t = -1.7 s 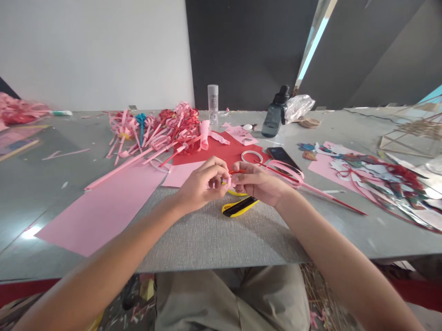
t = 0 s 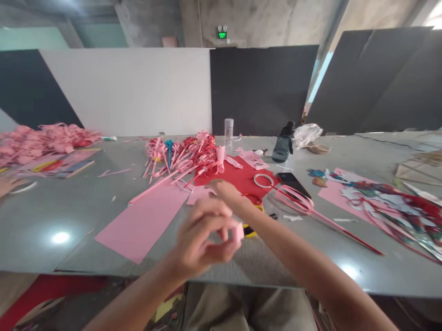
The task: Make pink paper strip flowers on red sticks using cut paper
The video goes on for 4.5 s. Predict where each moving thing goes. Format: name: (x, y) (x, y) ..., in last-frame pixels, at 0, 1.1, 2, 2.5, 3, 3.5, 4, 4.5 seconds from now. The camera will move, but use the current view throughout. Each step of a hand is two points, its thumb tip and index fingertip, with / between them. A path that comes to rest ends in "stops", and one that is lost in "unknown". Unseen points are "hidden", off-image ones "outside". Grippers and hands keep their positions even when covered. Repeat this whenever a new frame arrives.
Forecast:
small folded pink paper strip: (237, 233) (228, 213) (226, 212) (231, 221) stops
bent thin white tape loop: (183, 186) (238, 182) (241, 228) (241, 230) (236, 231) (235, 234) (232, 236) (231, 236)
yellow and black utility knife: (253, 230) (253, 230) (253, 230) (253, 230) (253, 230) (253, 230) (271, 214) (274, 219)
left hand: (234, 236)/(236, 228) (229, 213)/(228, 214) (227, 211)/(229, 215) (230, 219)/(234, 224) (231, 217)/(234, 227) (233, 218)/(234, 227) (228, 221)/(232, 218) (226, 222)/(230, 225)
right hand: (204, 194)/(198, 195) (247, 192)/(247, 193) (243, 215)/(237, 210) (240, 220)/(231, 217) (237, 221)/(234, 220) (236, 221)/(234, 220) (236, 220)/(236, 224) (236, 220)/(235, 226)

